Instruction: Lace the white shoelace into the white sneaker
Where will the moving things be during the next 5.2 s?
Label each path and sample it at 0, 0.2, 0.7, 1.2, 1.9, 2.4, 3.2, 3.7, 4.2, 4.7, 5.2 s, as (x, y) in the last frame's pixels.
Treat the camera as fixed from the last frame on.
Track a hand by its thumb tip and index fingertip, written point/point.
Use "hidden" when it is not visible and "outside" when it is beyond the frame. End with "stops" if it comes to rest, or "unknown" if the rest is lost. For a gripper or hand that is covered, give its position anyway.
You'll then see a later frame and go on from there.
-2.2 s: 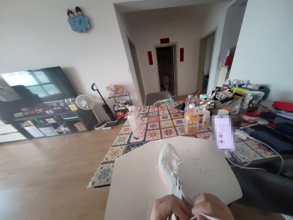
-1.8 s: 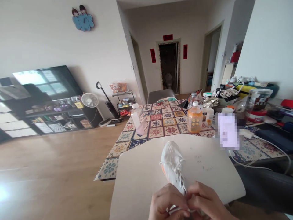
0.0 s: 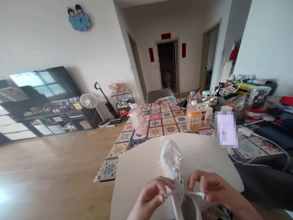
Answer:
white shoelace: (183, 192) (184, 193) (184, 191) (184, 192) (183, 188) (182, 190) (183, 189) (185, 191) (186, 194) (186, 201) (187, 192)
left hand: (165, 199)/(167, 205) (179, 202)/(182, 207) (183, 206)/(186, 213) (186, 197)/(185, 195) (184, 193)/(184, 194) (183, 192)/(182, 195) (176, 173)/(174, 184) (188, 207)/(182, 197) (177, 203)/(180, 202) (187, 211)/(181, 209) outside
right hand: (208, 201)/(206, 203) (196, 194)/(191, 200) (187, 189)/(183, 196) (187, 195)/(188, 197) (189, 191)/(182, 192) (188, 193)/(184, 195) (189, 215)/outside (193, 192)/(187, 200) (193, 202)/(193, 208) (189, 199)/(192, 209) (220, 196)/(216, 207)

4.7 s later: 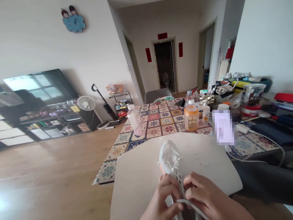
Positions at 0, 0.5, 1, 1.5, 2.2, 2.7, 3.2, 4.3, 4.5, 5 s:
white shoelace: (184, 200) (184, 192) (188, 195) (189, 207) (185, 200) (183, 191) (182, 191) stops
left hand: (185, 210)/(179, 208) outside outside/(181, 201) (193, 215)/(191, 219) (185, 209)/(185, 208) (142, 174)/(142, 179) (168, 191)/(167, 196) (180, 205)/(184, 209) (182, 202)/(185, 207) (182, 196)/(180, 195)
right hand: (187, 198)/(190, 208) (216, 194)/(213, 205) (199, 210)/(193, 208) (193, 207)/(192, 212) (193, 210)/(187, 213) (220, 172)/(220, 184) (197, 192)/(209, 199) (188, 197)/(189, 202) (184, 195)/(179, 199) (183, 199)/(178, 199)

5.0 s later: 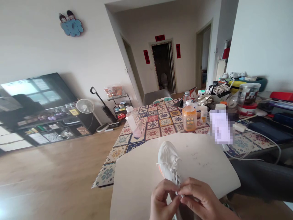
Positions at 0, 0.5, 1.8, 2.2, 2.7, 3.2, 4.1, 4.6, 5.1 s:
white shoelace: (179, 193) (182, 189) (180, 192) (180, 188) (182, 192) (183, 199) (180, 188) (188, 203) (187, 206)
left hand: (181, 197)/(179, 196) (182, 194)/(178, 202) (179, 192)/(179, 195) (173, 173)/(173, 181) (181, 203)/(178, 193) (177, 200)/(181, 200) outside outside/(187, 201) (187, 212)/(187, 217)
right hand: (182, 199)/(177, 200) (184, 187)/(183, 188) (183, 201)/(185, 208) (182, 217)/outside (187, 192)/(187, 201) (190, 204)/(192, 213) (224, 218)/(224, 219) (191, 201)/(193, 206) (192, 207)/(190, 216)

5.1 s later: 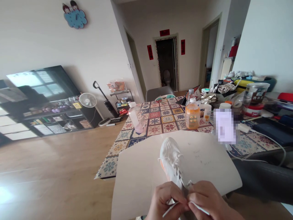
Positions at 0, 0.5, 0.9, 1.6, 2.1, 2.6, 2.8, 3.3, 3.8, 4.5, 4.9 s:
white shoelace: (188, 202) (183, 198) (185, 198) (183, 189) (183, 189) (182, 184) (183, 186) (184, 184) (181, 182) (180, 182) (182, 188)
left hand: (188, 207)/(187, 212) (186, 210)/(188, 211) (181, 196)/(184, 201) (166, 182)/(166, 187) (167, 197)/(162, 202) (183, 191)/(185, 198) (184, 193)/(183, 183) (186, 189)/(183, 193) (185, 190)/(185, 189) (182, 189)/(182, 189) (179, 171)/(175, 180)
right hand: (193, 203)/(191, 211) (191, 204)/(186, 214) (194, 208)/(189, 209) (198, 180)/(208, 192) (199, 194)/(204, 198) (185, 186)/(183, 192) (184, 185)/(182, 190) (186, 182)/(187, 187) (185, 185)/(183, 188) (186, 189)/(181, 191) (187, 205)/(190, 218)

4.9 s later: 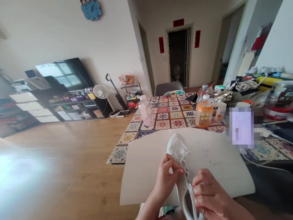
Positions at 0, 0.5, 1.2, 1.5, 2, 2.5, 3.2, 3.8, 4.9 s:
white shoelace: (189, 183) (188, 178) (192, 189) (191, 192) (191, 197) (192, 201) (191, 197) (198, 190) (189, 184)
left hand: (186, 167)/(182, 175) (181, 168)/(181, 171) (184, 192)/(190, 195) (195, 204)/(190, 205) unknown
right hand: (193, 201)/(196, 213) (192, 192)/(191, 201) (208, 199)/(207, 206) (192, 189)/(192, 197) unknown

